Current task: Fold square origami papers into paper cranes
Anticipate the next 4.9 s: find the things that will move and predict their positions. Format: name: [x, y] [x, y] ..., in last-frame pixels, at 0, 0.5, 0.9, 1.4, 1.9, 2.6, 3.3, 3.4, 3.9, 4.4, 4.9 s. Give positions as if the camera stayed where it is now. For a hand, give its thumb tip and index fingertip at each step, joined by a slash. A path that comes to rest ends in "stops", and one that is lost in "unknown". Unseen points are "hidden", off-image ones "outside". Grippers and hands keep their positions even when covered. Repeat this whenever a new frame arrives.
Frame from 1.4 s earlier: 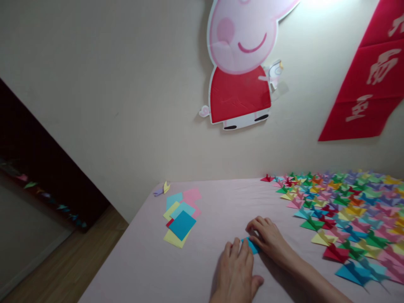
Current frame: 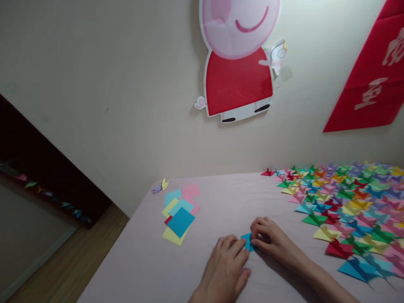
blue folded origami paper: [248, 242] [247, 240] [247, 241] [247, 240] [247, 240] [241, 238] stops
left hand: [251, 272]/[252, 256] [254, 273]/[254, 258] [255, 273]/[255, 257] [255, 273]/[255, 254] [255, 272]/[255, 255] [257, 265]/[251, 239] [238, 253]/[241, 249] [238, 251]/[241, 249] [237, 247]/[238, 247] [232, 240]/[235, 243] [232, 240]/[235, 242]
right hand: [250, 238]/[255, 244] [250, 238]/[254, 242] [250, 238]/[253, 241] [249, 237]/[252, 241] [257, 243]/[250, 234] [258, 240]/[252, 240] [248, 242]/[244, 247] stops

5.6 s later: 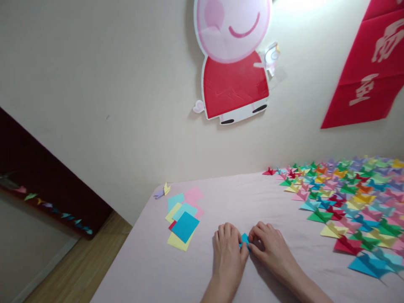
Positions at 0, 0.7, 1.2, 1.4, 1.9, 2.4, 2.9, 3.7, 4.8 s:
blue folded origami paper: [245, 242] [245, 242] [248, 246] [249, 247] [249, 242] [254, 249] stops
left hand: [239, 243]/[241, 241] [235, 249]/[242, 241] [238, 249]/[247, 244] [240, 253]/[248, 247] [250, 245]/[244, 242] [247, 267]/[259, 257] [248, 269]/[256, 260] [251, 272]/[260, 257] [253, 273]/[253, 255]
right hand: [252, 243]/[250, 245] [252, 243]/[248, 242] [260, 241]/[252, 239] [263, 241]/[254, 236] [253, 245]/[252, 245] [262, 251]/[257, 257] [256, 245]/[260, 251] [257, 244]/[259, 250] [267, 242]/[260, 239]

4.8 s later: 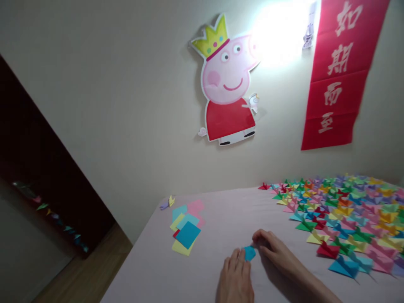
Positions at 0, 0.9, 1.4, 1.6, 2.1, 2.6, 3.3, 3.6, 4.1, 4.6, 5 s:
blue folded origami paper: [249, 253] [246, 251] [245, 250] [244, 249] [244, 249] [244, 250] [244, 252] [244, 252] [242, 233] stops
left hand: [249, 276]/[250, 261] [243, 259]/[250, 253] [241, 253]/[245, 256] [240, 251]/[241, 253] [238, 251]/[240, 253] [236, 253]/[241, 248] [235, 257]/[243, 247] [233, 261]/[243, 248] [238, 230]/[237, 235] [240, 235]/[239, 236] [238, 237]/[239, 235]
right hand: [260, 245]/[254, 243] [253, 250]/[250, 254] [256, 254]/[250, 257] [249, 251]/[250, 257] [248, 250]/[250, 256] [251, 250]/[249, 252] [256, 253]/[247, 251] [255, 256]/[247, 253] [244, 231]/[249, 241] [244, 232]/[245, 240] [247, 230]/[247, 237]

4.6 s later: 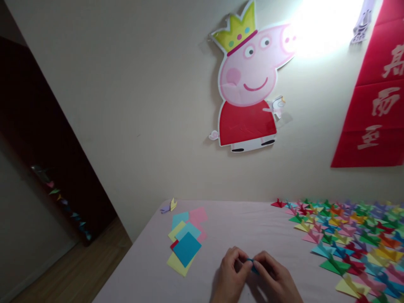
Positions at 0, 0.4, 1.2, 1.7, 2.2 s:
left hand: [248, 264]/[247, 264] [246, 268]/[247, 264] [246, 267]/[251, 269] [244, 271]/[250, 263] [245, 279]/[256, 271]
right hand: [254, 262]/[254, 271] [258, 261]/[257, 268] [254, 265]/[257, 268] [259, 268]/[255, 269] [262, 271]/[256, 278]

